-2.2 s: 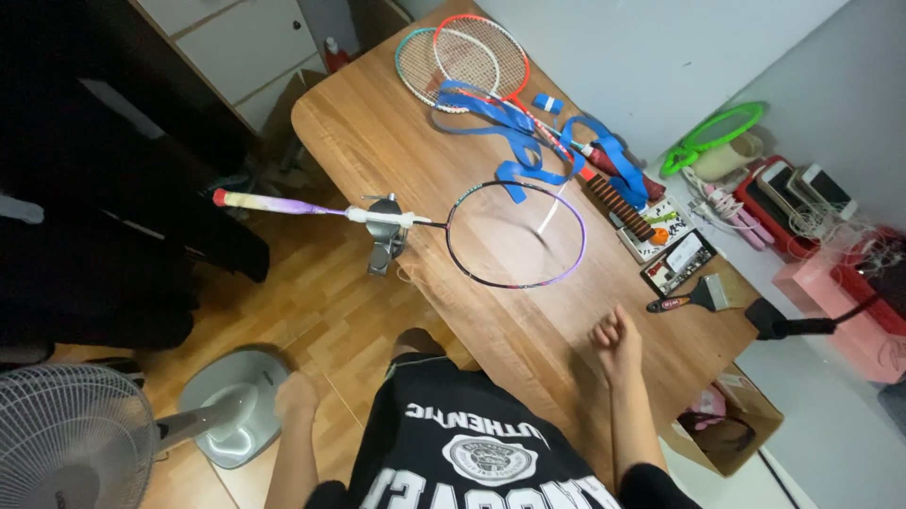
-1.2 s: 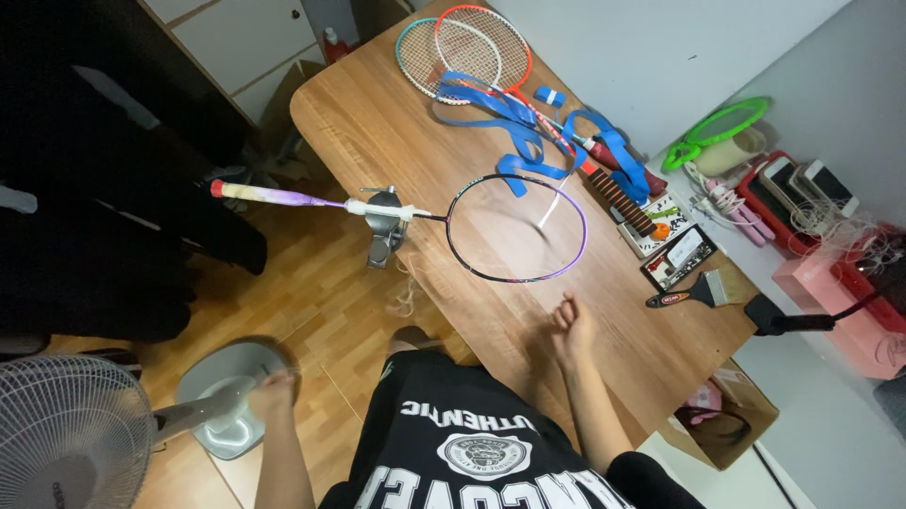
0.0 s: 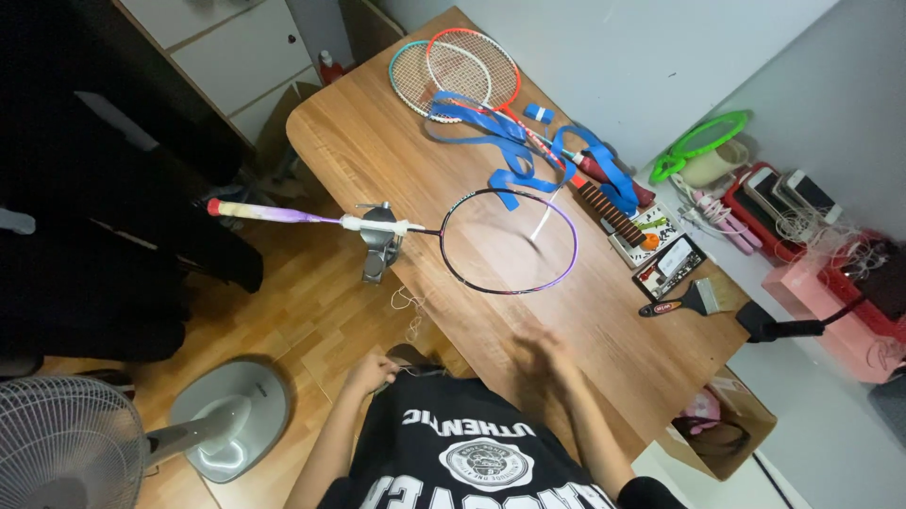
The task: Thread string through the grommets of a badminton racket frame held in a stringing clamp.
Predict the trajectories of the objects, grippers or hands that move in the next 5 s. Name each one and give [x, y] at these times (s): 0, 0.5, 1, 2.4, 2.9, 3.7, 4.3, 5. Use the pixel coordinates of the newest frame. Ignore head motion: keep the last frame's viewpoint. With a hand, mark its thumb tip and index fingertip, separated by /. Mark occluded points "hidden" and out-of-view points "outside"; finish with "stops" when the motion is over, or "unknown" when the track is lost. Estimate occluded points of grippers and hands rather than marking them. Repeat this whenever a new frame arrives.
thin white racket string: [413, 325] [426, 319] [418, 320] [453, 313] [419, 315] [455, 322] [460, 320] [502, 324]
left hand: [396, 364]/[396, 370] [472, 357]/[470, 367] [365, 363]/[363, 365] [486, 337]/[496, 345] [312, 348]/[328, 348] [420, 345]/[430, 341] [410, 324]/[408, 317] [486, 321]/[501, 320]
right hand: [534, 332]/[526, 324] [487, 337]/[478, 323] [531, 339]/[524, 342] [461, 380]/[449, 382] [581, 294]/[567, 294] [495, 318]/[490, 313] [512, 326]/[508, 335] [513, 332]/[512, 341]

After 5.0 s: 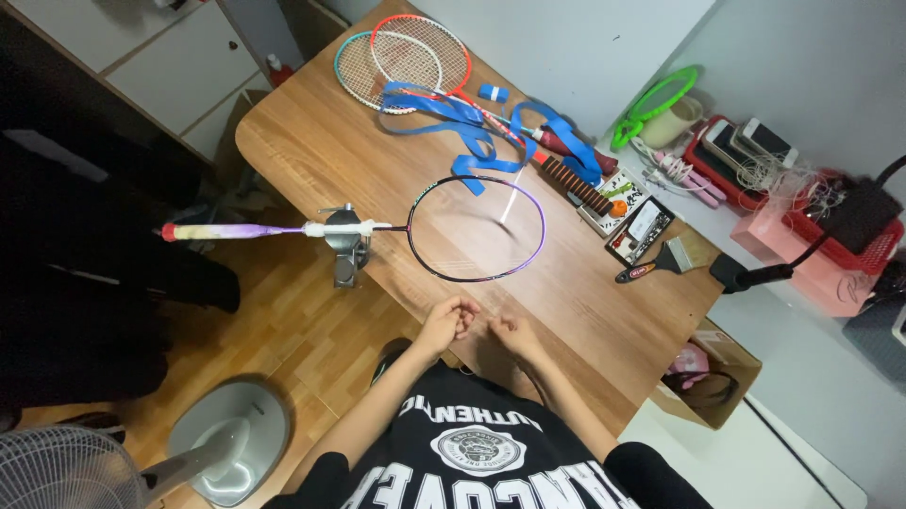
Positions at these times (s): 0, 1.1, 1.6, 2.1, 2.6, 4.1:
thin white racket string: [478, 314] [525, 294] [530, 295] [525, 288] [521, 288] [520, 276]
left hand: [462, 314]/[476, 310] [525, 289]/[520, 273] [519, 290]/[523, 295] [521, 291]/[522, 294] [520, 288]/[520, 287] [511, 282]/[505, 274]
right hand: [491, 320]/[492, 330] [577, 306]/[573, 304] [563, 282]/[560, 271] [545, 266]/[542, 260] [537, 272]/[533, 266] [542, 273]/[539, 273]

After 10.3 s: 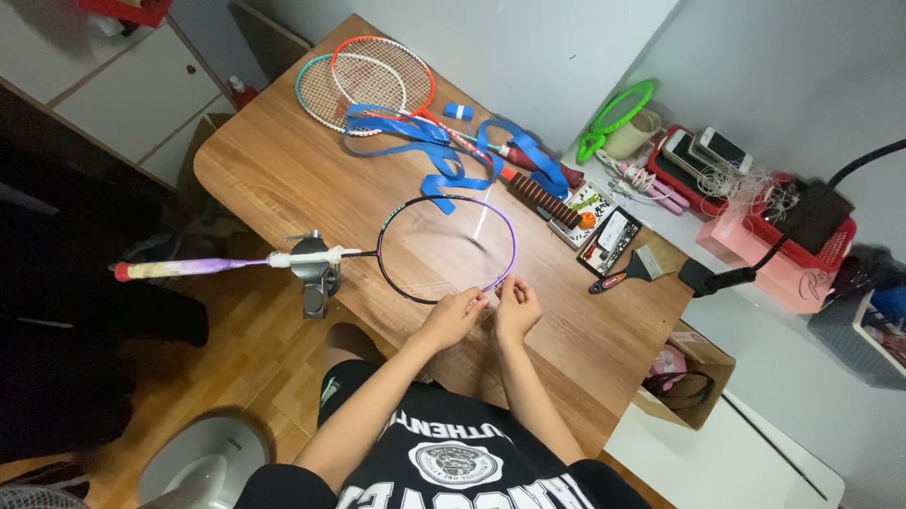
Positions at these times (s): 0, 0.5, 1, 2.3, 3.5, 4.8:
thin white racket string: [491, 301] [496, 304] [490, 310] [487, 308] [490, 305] [480, 285]
left hand: [485, 302]/[481, 302] [496, 309]/[485, 309] [505, 271]/[508, 269] [484, 278]/[498, 268] [500, 271]/[502, 267] [478, 258]/[475, 252]
right hand: [513, 276]/[512, 276] [516, 276]/[514, 275] [518, 279]/[512, 279] [509, 275]/[506, 273] [514, 276]/[509, 273] [491, 269]/[496, 261]

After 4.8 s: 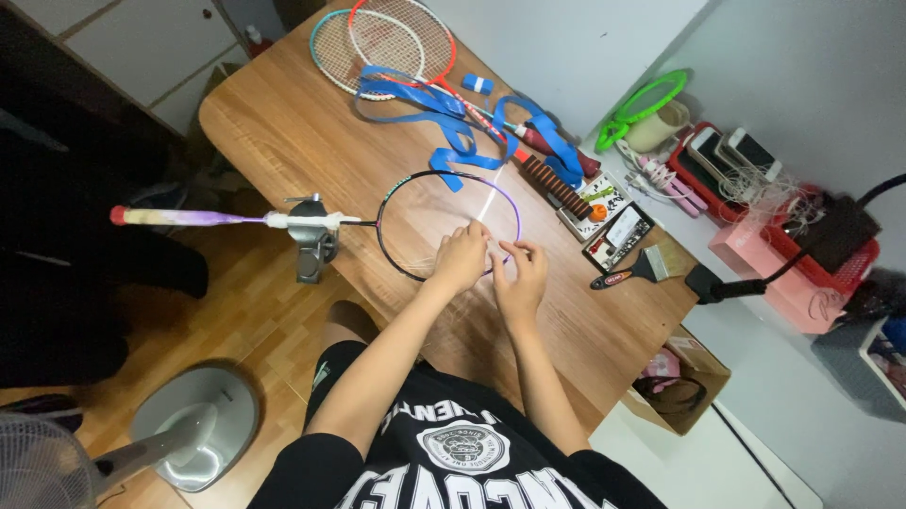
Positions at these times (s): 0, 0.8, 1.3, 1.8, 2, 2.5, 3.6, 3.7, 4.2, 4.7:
thin white racket string: [486, 269] [400, 274] [396, 275] [394, 274] [393, 273] [394, 272] [384, 270] [383, 273] [332, 318] [353, 320]
left hand: [487, 241]/[484, 235] [394, 280]/[389, 261] [385, 279]/[385, 263] [385, 278]/[386, 262] [385, 278]/[387, 261] [387, 278]/[388, 262] [368, 263]/[377, 262] [345, 268]/[351, 271] [167, 397]/[141, 388] [317, 322]/[329, 328]
right hand: [498, 253]/[505, 245] [396, 258]/[400, 257] [396, 261]/[399, 258] [393, 262]/[397, 258] [394, 260]/[397, 258] [396, 258]/[399, 257] [392, 257]/[389, 253] [390, 262]/[386, 255] [387, 277]/[375, 276] [341, 365]/[333, 372]

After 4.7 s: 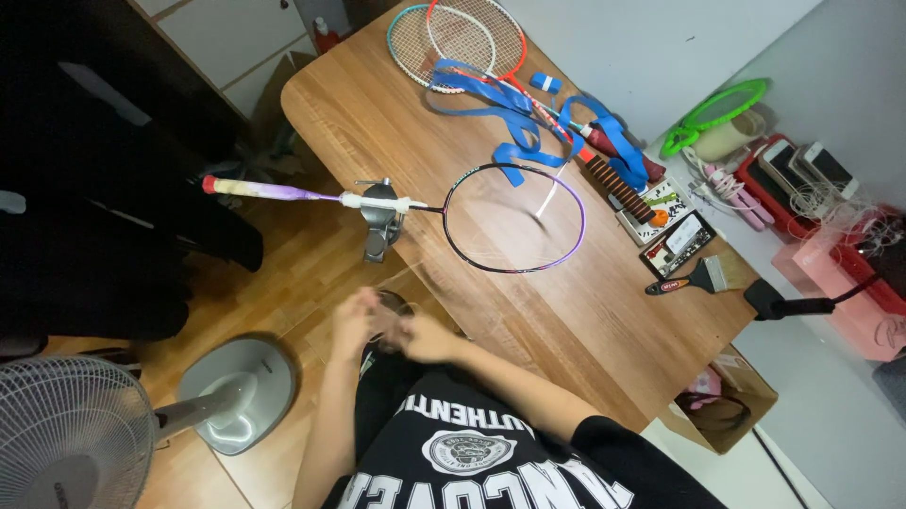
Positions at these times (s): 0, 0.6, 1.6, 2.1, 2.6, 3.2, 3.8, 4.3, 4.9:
thin white racket string: [403, 297] [429, 289] [425, 259] [482, 292] [500, 284] [512, 283] [496, 275] [542, 275] [528, 270]
left hand: [368, 296]/[377, 303] [409, 303]/[418, 308] [326, 295]/[336, 278] [387, 284]/[379, 293] [367, 270]/[371, 287] [362, 266]/[365, 285] [242, 315]/[262, 335] [447, 254]/[449, 245] [201, 336]/[213, 338]
right hand: [393, 339]/[385, 345] [381, 366]/[368, 371] [404, 290]/[400, 277] [391, 329]/[390, 343] [438, 276]/[430, 257] [584, 256]/[579, 256] [660, 329]/[660, 322] [526, 302]/[546, 296] [567, 251]/[562, 247]

